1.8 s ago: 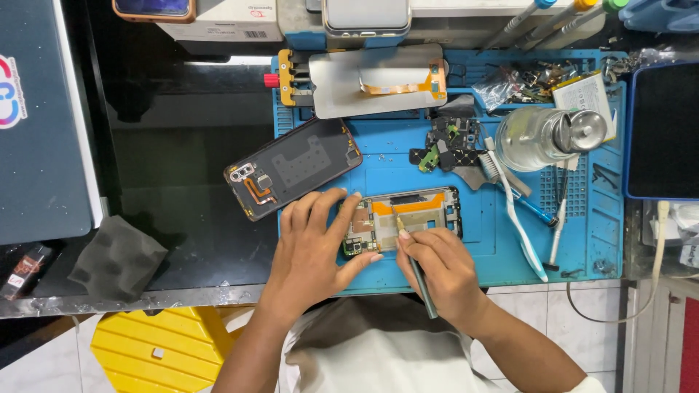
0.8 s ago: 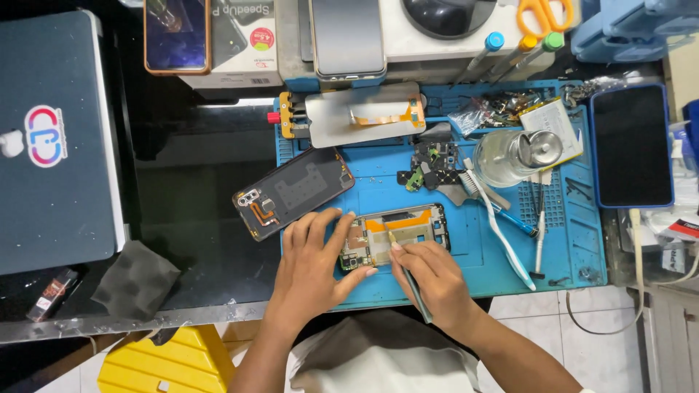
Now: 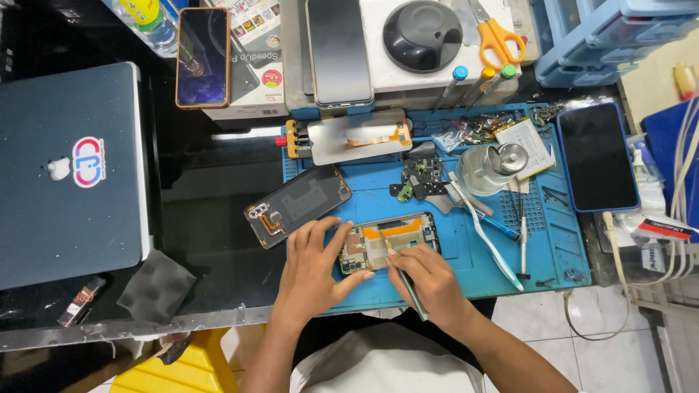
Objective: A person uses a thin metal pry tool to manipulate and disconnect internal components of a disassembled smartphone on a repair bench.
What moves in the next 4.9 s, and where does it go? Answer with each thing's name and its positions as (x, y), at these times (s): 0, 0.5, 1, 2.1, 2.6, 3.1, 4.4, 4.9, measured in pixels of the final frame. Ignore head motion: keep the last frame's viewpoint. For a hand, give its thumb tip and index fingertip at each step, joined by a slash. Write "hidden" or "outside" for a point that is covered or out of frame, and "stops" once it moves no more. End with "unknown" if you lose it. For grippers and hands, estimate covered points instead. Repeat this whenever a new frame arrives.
right hand: (388, 264)/(392, 261) (387, 262)/(389, 259) (388, 263)/(389, 256) (386, 259)/(390, 265) (386, 262)/(390, 260) (382, 257)/(387, 260) (374, 246)/(384, 256) (377, 245)/(385, 258)

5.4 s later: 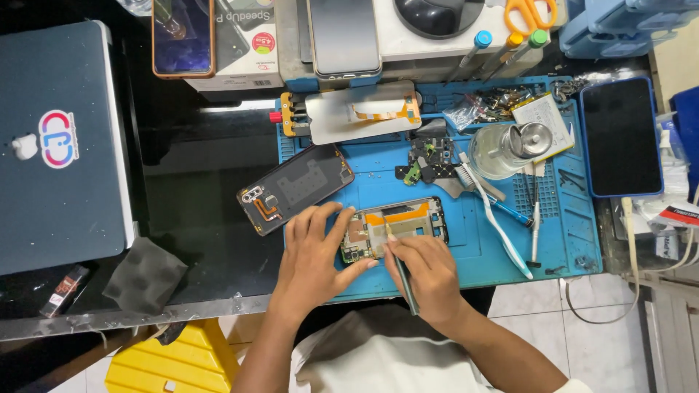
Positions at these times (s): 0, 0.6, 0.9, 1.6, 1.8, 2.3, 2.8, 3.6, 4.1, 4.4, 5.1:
thin metal pry tool: (399, 266) (393, 263) (393, 263) (394, 264) (396, 265) (399, 266) (398, 265) (481, 284) (653, 156) (649, 150) (665, 167)
right hand: (387, 251)/(392, 247) (381, 244)/(387, 245) (382, 241)/(388, 244) (384, 244)/(389, 244) (385, 243)/(389, 245) (386, 248)/(391, 247) (387, 245)/(391, 245) (464, 276)/(461, 256) (595, 145)/(653, 136) (589, 145)/(651, 134) (610, 153)/(661, 138)

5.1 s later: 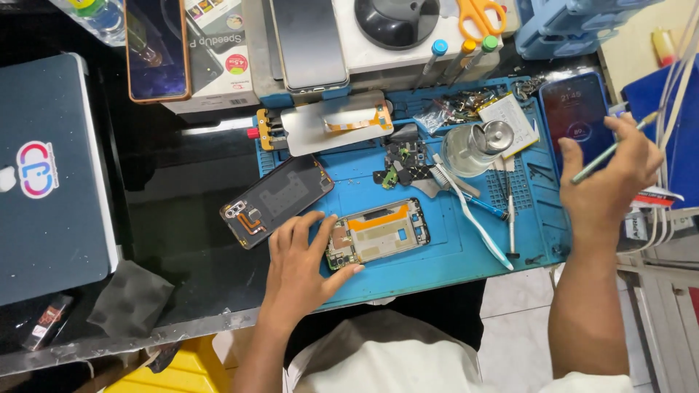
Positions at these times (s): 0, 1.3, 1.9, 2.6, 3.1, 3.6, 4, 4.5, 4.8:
thin metal pry tool: (612, 151) (422, 255) (397, 258) (396, 260) (394, 260) (416, 246) (379, 227) (373, 228) (373, 228)
right hand: (563, 142)/(605, 125) (401, 243)/(402, 237) (384, 248)/(382, 241) (381, 249)/(381, 241) (378, 242)/(384, 254) (399, 219)/(398, 213) (365, 217)/(372, 212) (365, 213)/(377, 218) (370, 212)/(380, 217)

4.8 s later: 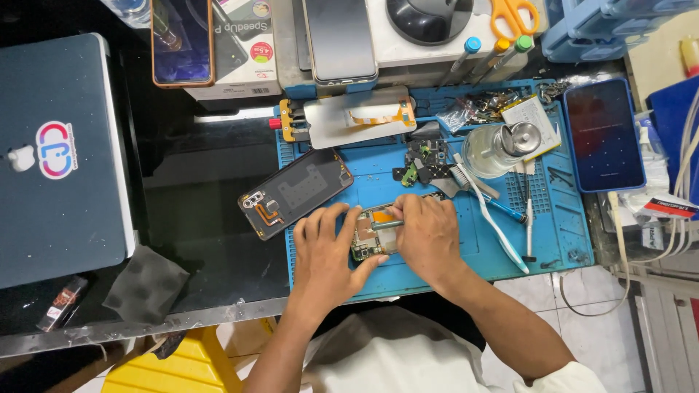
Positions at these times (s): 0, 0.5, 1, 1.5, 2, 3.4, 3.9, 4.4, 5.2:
thin metal pry tool: (395, 224) (493, 226) (507, 232) (514, 239) (495, 246) (619, 143) (629, 136) (615, 167) (616, 276)
smartphone in blue case: (604, 135) (604, 135) (604, 135) (604, 135) (604, 135) (608, 123) (609, 124) (606, 152) (597, 187)
left hand: (383, 257)/(360, 212) (381, 255)/(363, 212) (385, 228)/(384, 202) (381, 236)/(382, 202) (371, 226)/(385, 213) (394, 259)/(382, 213) stops
right hand: (393, 208)/(403, 214) (470, 199)/(474, 201) (476, 214)/(494, 218) (486, 211)/(494, 215) (479, 213)/(481, 209) (566, 157)/(643, 134) (567, 156)/(641, 125) (570, 184)/(642, 163) (627, 270)/(621, 236)

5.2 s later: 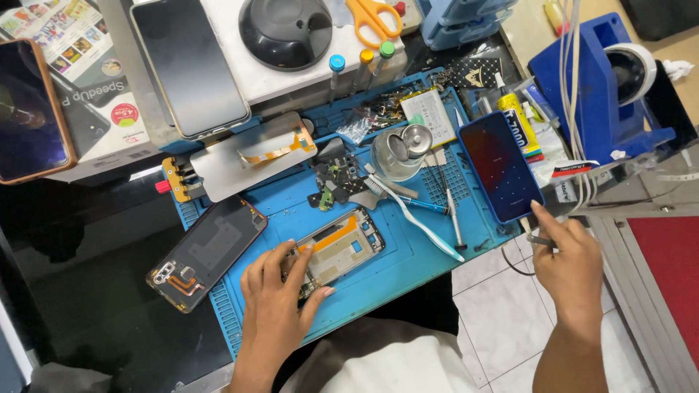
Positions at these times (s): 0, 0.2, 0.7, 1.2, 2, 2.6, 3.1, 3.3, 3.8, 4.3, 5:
thin metal pry tool: (544, 241) (559, 247) (448, 296) (406, 287) (392, 285) (404, 287) (425, 272) (437, 265) (456, 261) (417, 269) (374, 355)
opened phone frame with orange flex cable: (336, 248) (337, 247) (341, 251) (343, 253) (341, 253) (342, 258) (343, 257) (343, 258) (327, 254) (298, 245) (238, 235)
left hand: (330, 291)/(309, 250) (330, 291)/(309, 250) (335, 288)/(313, 249) (339, 285)/(315, 247) (332, 287)/(307, 246) (337, 292)/(312, 253) (335, 292)/(312, 250) (337, 292)/(314, 256) (321, 297)/(275, 266) (300, 287)/(254, 271) (252, 290)/(190, 289)
right hand: (552, 233)/(538, 204) (558, 231)/(558, 204) (488, 298)/(404, 264) (397, 280)/(368, 259) (369, 274)/(372, 264) (378, 269)/(382, 263) (403, 251)/(406, 246) (415, 244)/(419, 240) (437, 239)/(442, 233) (398, 265)/(391, 248) (349, 369)/(343, 350)

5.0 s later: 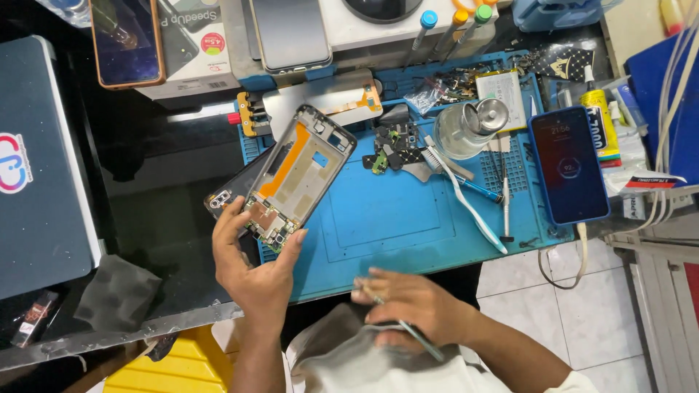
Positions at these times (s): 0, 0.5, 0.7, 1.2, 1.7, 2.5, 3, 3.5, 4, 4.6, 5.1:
thin metal pry tool: (402, 321) (376, 315) (403, 295) (392, 323) (451, 246) (488, 244) (479, 270) (451, 273) (459, 246) (401, 263) (389, 266)
opened phone frame with orange flex cable: (298, 177) (300, 175) (297, 176) (310, 177) (345, 201) (359, 225) (365, 230) stops
white and teal toothbrush: (461, 196) (461, 196) (461, 196) (461, 196) (461, 196) (463, 211) (464, 215) (446, 224) (461, 200) stops
left hand: (301, 231)/(248, 216) (303, 229)/(249, 214) (300, 230)/(243, 215) (310, 229)/(256, 213) (339, 244)/(298, 222) (351, 264)/(318, 236) (357, 267)/(328, 239) (361, 268)/(334, 227) (361, 274)/(333, 220) (353, 268)/(328, 215) (353, 268)/(330, 215)
right hand: (375, 328)/(372, 310) (353, 326)/(363, 304) (369, 306)/(381, 295) (356, 333)/(372, 313) (417, 240)/(431, 237) (458, 234)/(465, 232) (449, 263)/(460, 259) (431, 255)/(426, 234) (440, 225)/(439, 216) (376, 246)/(377, 239) (369, 244)/(368, 250)

